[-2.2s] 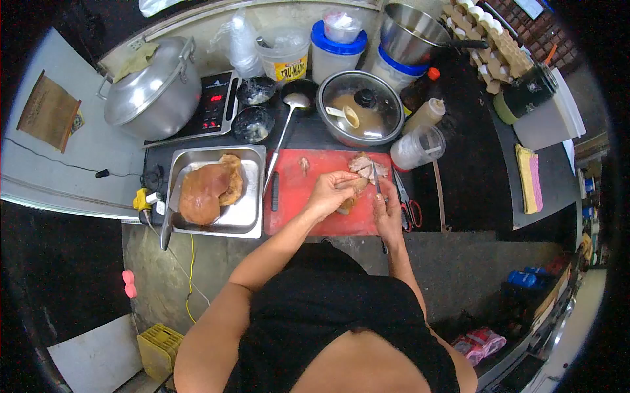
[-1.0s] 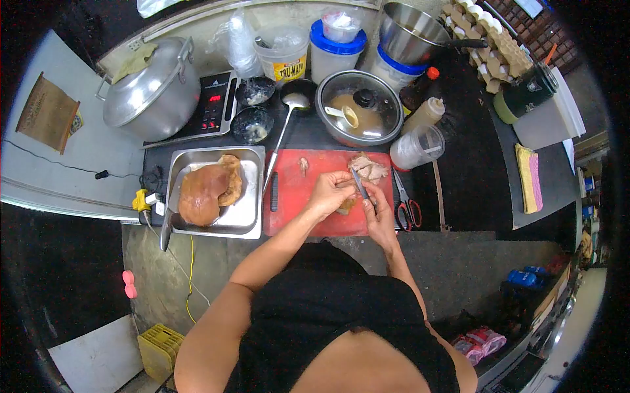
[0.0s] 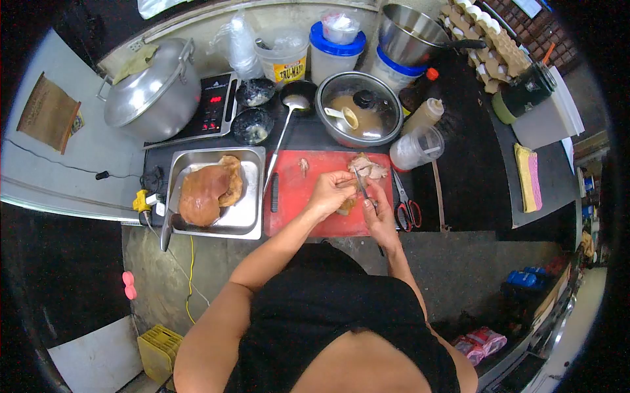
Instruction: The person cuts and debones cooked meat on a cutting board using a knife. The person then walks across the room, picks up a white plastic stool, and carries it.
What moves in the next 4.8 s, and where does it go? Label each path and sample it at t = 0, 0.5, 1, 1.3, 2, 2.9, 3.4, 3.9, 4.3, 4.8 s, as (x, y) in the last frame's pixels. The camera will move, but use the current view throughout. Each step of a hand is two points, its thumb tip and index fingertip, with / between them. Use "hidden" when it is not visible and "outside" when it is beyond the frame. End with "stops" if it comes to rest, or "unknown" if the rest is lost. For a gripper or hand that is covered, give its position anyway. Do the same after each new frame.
small kitchen knife: (365, 194) (369, 195) (372, 193) (373, 193) (378, 190) (371, 191) (362, 196) (374, 193) (366, 202) (367, 197)

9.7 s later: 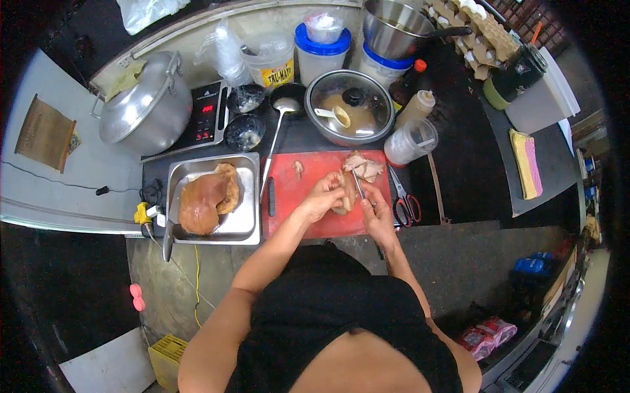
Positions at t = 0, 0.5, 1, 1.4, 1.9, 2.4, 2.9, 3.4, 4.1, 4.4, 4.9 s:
left hand: (346, 190)/(345, 180) (347, 186)/(347, 176) (348, 187)/(350, 176) (348, 188)/(352, 178) (347, 189)/(351, 182) (348, 197)/(353, 188) (346, 192)/(352, 185) (347, 189)/(354, 184) (347, 189)/(354, 186) (346, 191)/(354, 188) (345, 191)/(353, 193)

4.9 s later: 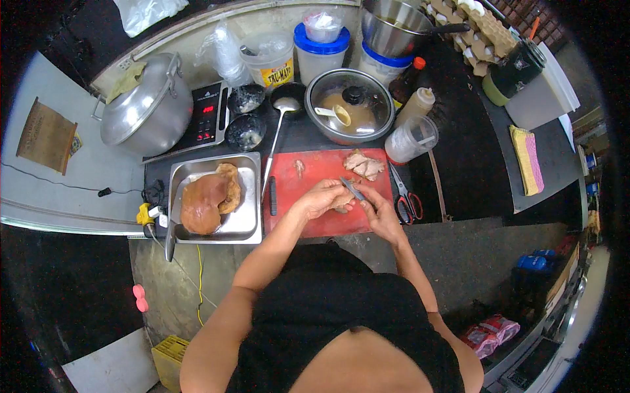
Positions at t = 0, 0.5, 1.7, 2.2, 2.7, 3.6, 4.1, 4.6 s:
small kitchen knife: (359, 196) (361, 197) (359, 199) (364, 196) (367, 193) (362, 197) (368, 193) (372, 190)
right hand: (363, 203)/(358, 187) (364, 203)/(360, 184) (362, 205)/(355, 186) (366, 202)/(362, 185) (370, 201)/(367, 183) (365, 204)/(362, 186) (370, 199)/(369, 182) (372, 199)/(371, 183)

